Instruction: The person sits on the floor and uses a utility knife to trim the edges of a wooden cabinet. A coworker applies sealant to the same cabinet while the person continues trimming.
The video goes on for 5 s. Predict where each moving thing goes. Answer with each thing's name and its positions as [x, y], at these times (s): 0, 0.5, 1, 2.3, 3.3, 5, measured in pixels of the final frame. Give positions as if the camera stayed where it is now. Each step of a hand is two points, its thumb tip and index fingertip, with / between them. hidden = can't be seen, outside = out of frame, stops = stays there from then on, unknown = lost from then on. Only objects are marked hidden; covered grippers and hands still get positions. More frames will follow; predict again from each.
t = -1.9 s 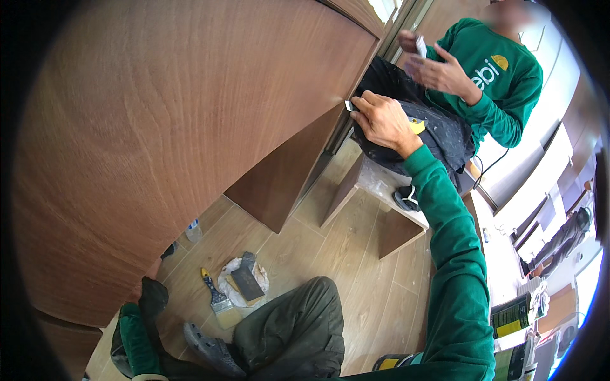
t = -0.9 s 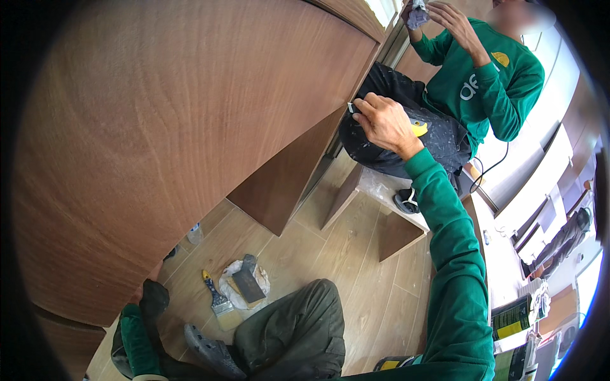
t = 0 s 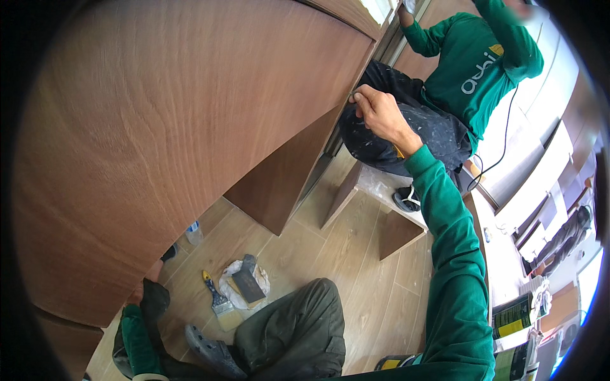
yellow utility knife: [381, 127] [377, 130] [375, 132] [316, 283] [344, 170] [359, 156]
left hand: [142, 275]/[131, 280] [141, 272]/[130, 282] [144, 278]/[130, 283] [314, 123]/[306, 130] [314, 157]/[312, 159] [328, 140]/[326, 146]
right hand: [356, 93]/[354, 99] [351, 102]/[350, 100] [352, 100]/[351, 104] [306, 286]/[309, 283] [337, 176]/[350, 166] [350, 165]/[363, 152]

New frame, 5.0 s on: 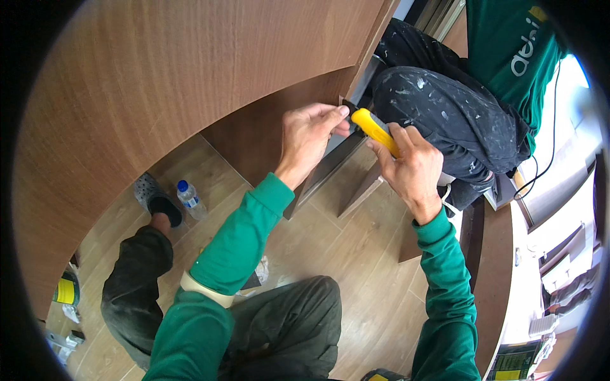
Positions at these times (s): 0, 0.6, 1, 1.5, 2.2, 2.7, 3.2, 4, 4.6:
yellow utility knife: [383, 138] [389, 131] [390, 109] [382, 122] [402, 100] [410, 92] [413, 92] [411, 15] [401, 39]
left hand: [342, 113]/[342, 120] [344, 98]/[335, 107] [334, 120]/[321, 131] [326, 137]/[314, 143] [257, 190]/[252, 194] [243, 196]/[239, 199] [230, 201]/[226, 206] [137, 232]/[132, 235] [139, 235]/[134, 240]
right hand: [370, 148]/[388, 134] [387, 139]/[380, 136] [390, 103]/[381, 108] [384, 117]/[379, 115] [394, 108]/[387, 78] [401, 104]/[393, 73] [406, 100]/[402, 67] outside/[393, 10] [379, 19]/[380, 29]

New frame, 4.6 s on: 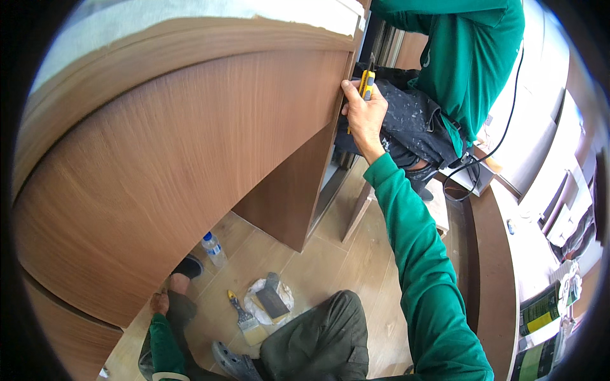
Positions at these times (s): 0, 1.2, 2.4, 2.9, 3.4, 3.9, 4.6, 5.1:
yellow utility knife: [364, 93] [369, 149] [379, 140] [376, 129] [384, 224] [429, 188] [356, 299] [356, 302]
left hand: [166, 289]/[161, 294] [168, 288]/[162, 297] [169, 285]/[164, 295] [169, 288]/[164, 297] [178, 288]/[169, 292] [189, 292]/[173, 287] [187, 295]/[170, 294] [183, 291]/[164, 288]
right hand: [347, 82]/[349, 89] [352, 143]/[356, 125] [362, 138]/[357, 117] [358, 132]/[354, 109] [363, 219]/[374, 181] [409, 192]/[407, 167] [349, 303]/[357, 293] [346, 304]/[355, 297]

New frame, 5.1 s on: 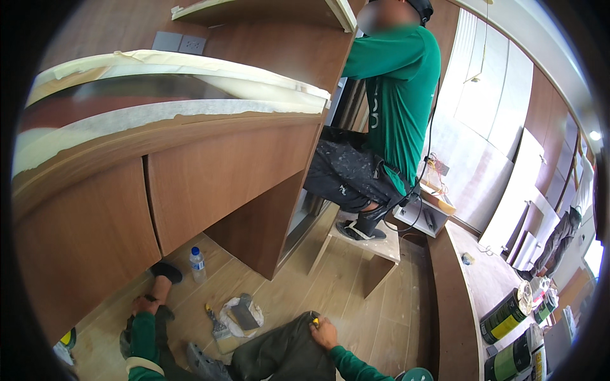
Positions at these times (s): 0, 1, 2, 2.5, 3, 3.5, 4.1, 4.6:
yellow utility knife: [317, 324] [330, 332] [302, 318] [300, 328] [298, 329] [300, 329] [331, 289] [332, 299]
right hand: [309, 325]/[317, 320] [318, 317]/[315, 316] [293, 319]/[294, 313] [290, 327]/[292, 320] [291, 329]/[292, 323] [291, 330]/[290, 320] [314, 291]/[317, 294] [322, 294]/[325, 305]

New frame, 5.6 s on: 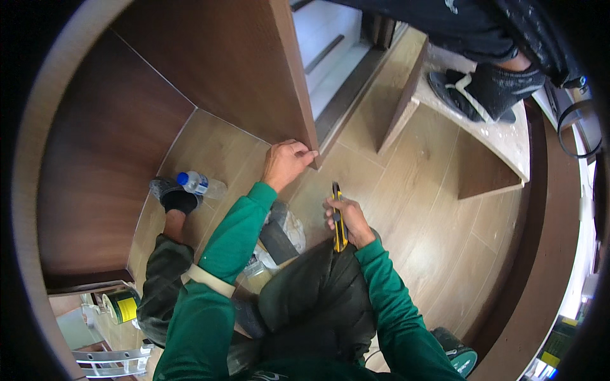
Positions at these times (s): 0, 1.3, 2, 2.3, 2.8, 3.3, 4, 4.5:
yellow utility knife: [338, 221] [339, 219] [362, 193] [407, 6] outside outside [413, 102] [372, 126]
left hand: [314, 150]/[305, 151] outside/[281, 4] outside outside outside outside [301, 9]/[333, 20] [303, 46]/[323, 51]
right hand: [329, 199]/[329, 204] [332, 197]/[328, 200] [363, 159]/[350, 152] outside outside outside [329, 32]/[331, 14] [377, 131]/[355, 105]

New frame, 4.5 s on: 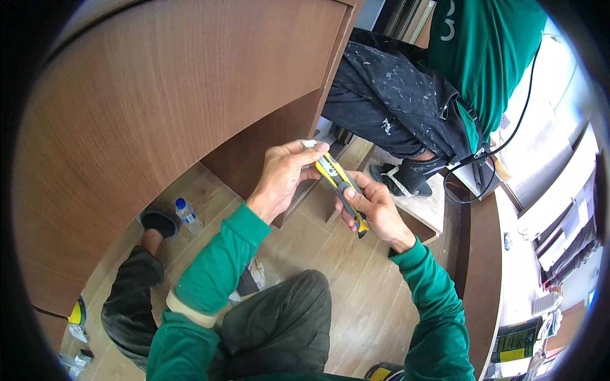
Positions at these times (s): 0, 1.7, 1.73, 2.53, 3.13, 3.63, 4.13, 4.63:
yellow utility knife: [341, 188] [367, 114] [368, 114] [368, 116] [367, 116] [368, 138] [369, 118] [360, 109]
left hand: [322, 147]/[327, 151] [343, 99]/[349, 102] [343, 100]/[349, 103] [340, 99]/[348, 103] [339, 101]/[345, 103] [332, 123]/[336, 129] [324, 114]/[324, 129] [335, 98]/[343, 101]
right hand: [345, 188]/[334, 178] [357, 111]/[357, 102] [357, 112]/[357, 102] [356, 112]/[358, 99] [355, 113]/[356, 99] [358, 134]/[357, 123] [358, 114]/[359, 102] [350, 106]/[351, 97]

